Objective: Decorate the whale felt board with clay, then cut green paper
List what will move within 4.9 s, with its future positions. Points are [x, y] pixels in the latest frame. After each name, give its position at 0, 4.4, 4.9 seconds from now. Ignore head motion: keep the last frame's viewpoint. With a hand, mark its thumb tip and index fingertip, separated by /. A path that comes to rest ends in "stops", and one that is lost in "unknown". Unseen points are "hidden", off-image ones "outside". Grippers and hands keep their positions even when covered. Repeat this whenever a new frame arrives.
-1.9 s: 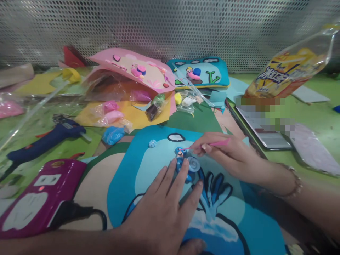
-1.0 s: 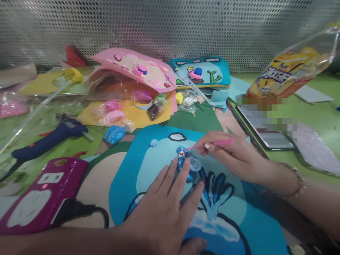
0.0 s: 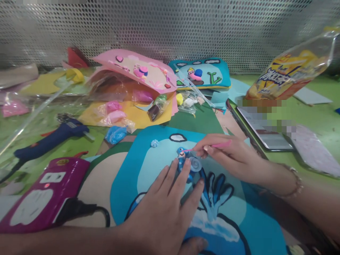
pink clay sculpting tool: [210, 147] [214, 126] [222, 125]
right hand: [206, 148]/[193, 152] [211, 136]/[205, 137] [216, 134]/[210, 137]

